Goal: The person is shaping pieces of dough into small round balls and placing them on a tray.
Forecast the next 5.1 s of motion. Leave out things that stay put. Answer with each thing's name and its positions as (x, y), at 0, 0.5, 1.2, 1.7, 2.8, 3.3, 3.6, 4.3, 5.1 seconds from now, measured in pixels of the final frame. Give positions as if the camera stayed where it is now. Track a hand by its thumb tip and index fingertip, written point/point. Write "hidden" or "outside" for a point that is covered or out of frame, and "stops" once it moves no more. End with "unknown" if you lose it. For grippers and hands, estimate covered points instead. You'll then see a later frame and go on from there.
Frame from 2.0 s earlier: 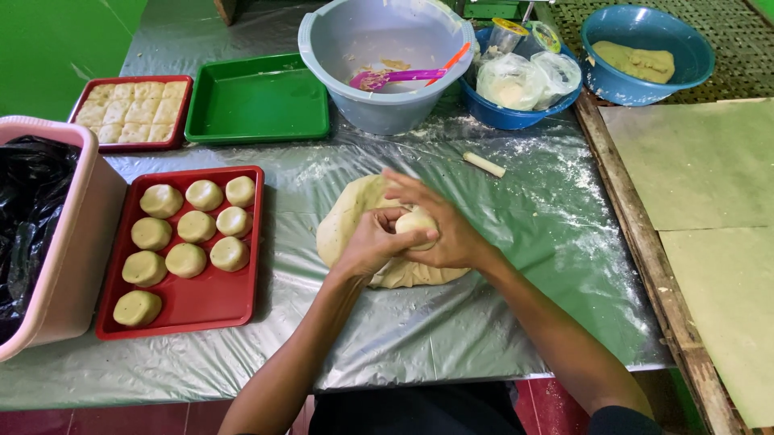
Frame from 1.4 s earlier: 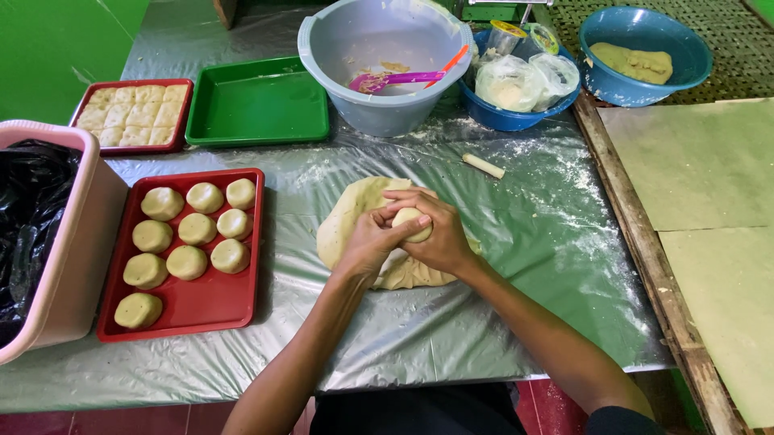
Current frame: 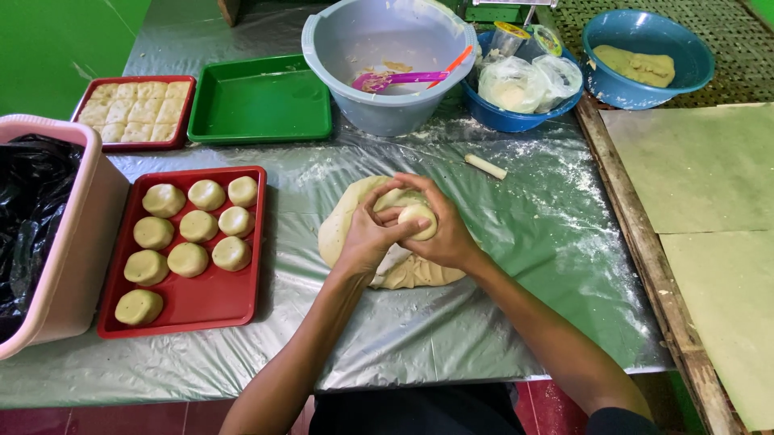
smooth round dough ball: (417, 222) (416, 224) (417, 228) (414, 226) (402, 206) (403, 218) (409, 217) (408, 214) (407, 225)
left hand: (420, 225)/(396, 186) (425, 230)/(398, 190) (427, 227)/(399, 186) (433, 234)/(398, 183) (410, 213)/(381, 184) (419, 221)/(390, 193) (421, 221)/(392, 189) (423, 222)/(394, 188) (415, 228)/(387, 191)
right hand: (396, 235)/(395, 179) (389, 235)/(386, 191) (394, 239)/(392, 206) (392, 238)/(391, 198) (400, 226)/(397, 191) (399, 240)/(394, 199) (398, 241)/(396, 191) (404, 229)/(400, 197) (404, 249)/(396, 200)

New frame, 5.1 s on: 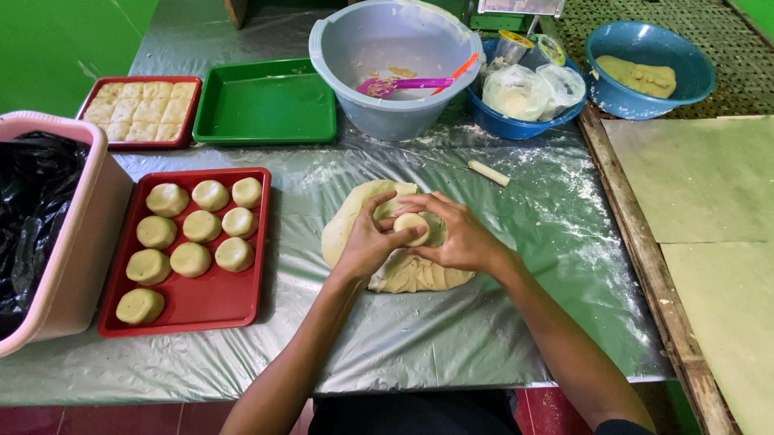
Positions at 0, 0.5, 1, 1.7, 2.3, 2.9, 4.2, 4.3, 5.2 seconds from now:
smooth round dough ball: (411, 228) (334, 213) (173, 310) (174, 321) (176, 314) stops
small lump of dough: hidden hidden hidden hidden hidden hidden (403, 199) (413, 202) (437, 207)
left hand: (419, 231)/(391, 195) (399, 222)/(396, 211) (423, 243)/(419, 222) (411, 250)/(411, 228) (405, 228)/(404, 219) (410, 237)/(410, 211) (399, 211)/(375, 184) (397, 211)/(375, 185) (400, 213)/(383, 189)
right hand: (408, 251)/(401, 203) (321, 238)/(296, 213) (168, 322)/(141, 312) (175, 326)/(145, 324) (351, 214)/(341, 203) (432, 235)/(430, 210) (396, 212)/(398, 193) (401, 210)/(407, 191) (425, 223)/(424, 204)

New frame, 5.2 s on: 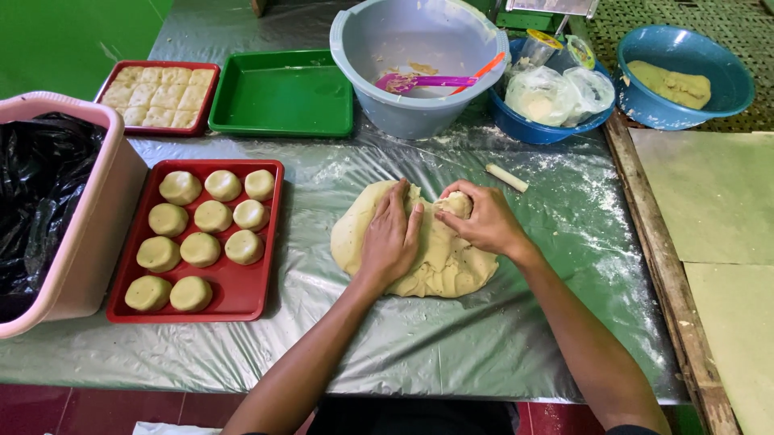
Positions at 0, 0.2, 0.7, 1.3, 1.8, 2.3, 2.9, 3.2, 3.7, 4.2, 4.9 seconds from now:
small lump of dough: (456, 205) (461, 201) (480, 193) (445, 207) (396, 215) (380, 224) (449, 214) (419, 220) (402, 217) (406, 213) (409, 213)
left hand: (419, 209)/(403, 183) (420, 211)/(404, 185) (420, 218)/(410, 189) (398, 190)/(425, 182) (402, 197)/(409, 195) (367, 185)/(383, 224) (375, 182)/(435, 203) (389, 188)/(434, 195) (378, 179)/(407, 178) (419, 196)/(427, 203) (426, 195)/(428, 206)
right hand: (443, 221)/(443, 201) (449, 215)/(449, 200) (463, 202)/(469, 182) (457, 202)/(448, 179) (416, 220)/(425, 161) (421, 221)/(414, 189) (423, 183)/(429, 222) (421, 189)/(415, 224) (400, 226)/(392, 202) (411, 229)/(410, 208) (421, 215)/(415, 213)

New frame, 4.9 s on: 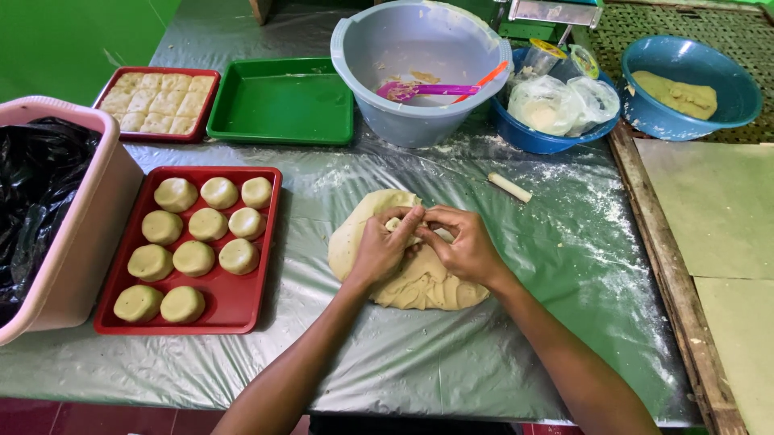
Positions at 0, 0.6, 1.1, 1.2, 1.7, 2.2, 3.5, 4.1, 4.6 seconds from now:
small lump of dough: (404, 228) (410, 227) (407, 226) (408, 226) (409, 232) (408, 235) (393, 234) (391, 248) (434, 245)
left hand: (421, 210)/(423, 221) (426, 216)/(426, 208) (419, 216)/(420, 217) (419, 215)/(418, 221) (414, 206)/(421, 227) (411, 206)/(426, 223) (396, 220)/(409, 212) (387, 214)/(395, 251) (373, 213)/(419, 191)
right hand: (415, 231)/(410, 229) (421, 218)/(423, 201) (426, 226)/(422, 203) (419, 239)/(416, 206) (419, 224)/(417, 220) (412, 232)/(414, 217) (435, 214)/(429, 209) (425, 217)/(420, 210) (419, 233)/(413, 228)

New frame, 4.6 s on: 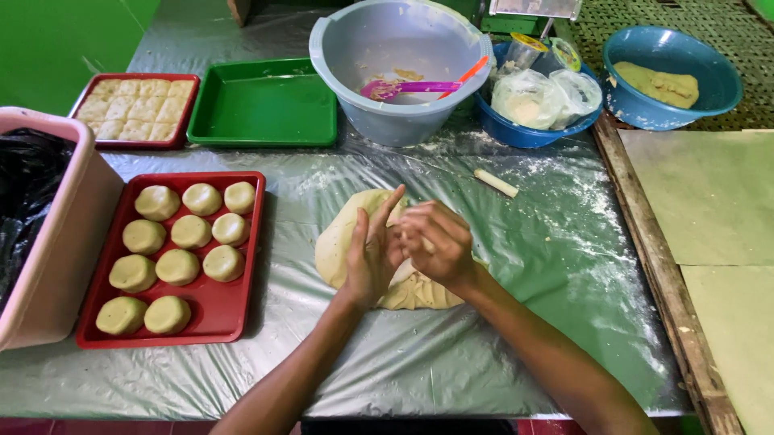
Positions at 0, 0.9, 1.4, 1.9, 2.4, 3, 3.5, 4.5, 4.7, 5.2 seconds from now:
small lump of dough: (418, 240) (390, 238) (382, 235) (382, 229) (387, 229) (387, 229) (374, 227) (384, 232) (383, 233) (391, 244)
left hand: (357, 210)/(403, 187) (408, 213)/(414, 219) (406, 215)/(393, 245) (413, 224)/(408, 225) (399, 229)/(388, 229) (399, 230)/(387, 231) (380, 210)/(388, 230) (387, 218)/(409, 199) (383, 218)/(407, 199) (359, 198)/(416, 193)
right hand: (403, 229)/(398, 224) (418, 203)/(407, 181) (413, 205)/(397, 199) (415, 210)/(402, 196) (386, 233)/(385, 217) (388, 223)/(387, 216) (416, 209)/(423, 181) (413, 216)/(408, 205) (414, 213)/(408, 205) (378, 246)/(379, 217)

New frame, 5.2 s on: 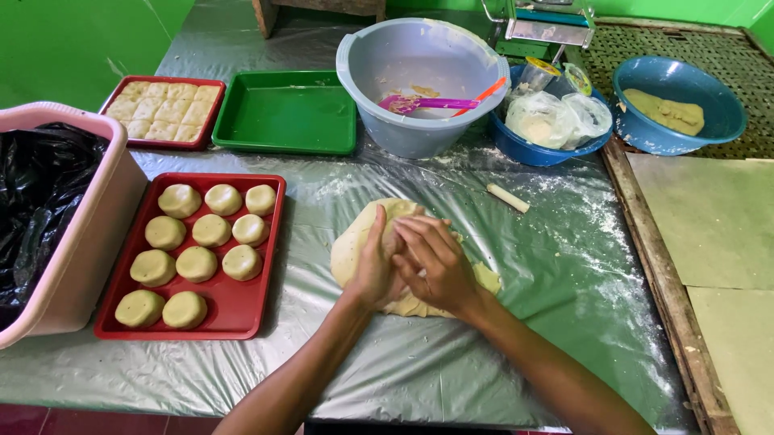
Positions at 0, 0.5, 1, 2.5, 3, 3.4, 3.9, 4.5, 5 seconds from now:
small lump of dough: (405, 253) (414, 253) (404, 241) (426, 256) (445, 256) (450, 263) (461, 273) (430, 262) (426, 260)
left hand: (376, 206)/(430, 203) (390, 213)/(425, 193) (420, 215)/(424, 233) (410, 225)/(428, 201) (446, 240)/(426, 195) (464, 271)/(432, 204) (470, 317)/(455, 205) (414, 216)/(399, 162) (425, 203)/(410, 174)
right hand: (392, 254)/(394, 225) (421, 228)/(418, 269) (423, 224)/(419, 184) (436, 234)/(437, 173) (481, 199)/(457, 157) (486, 204)/(462, 159) (493, 228)/(457, 187) (448, 256)/(436, 209) (442, 253)/(422, 201)

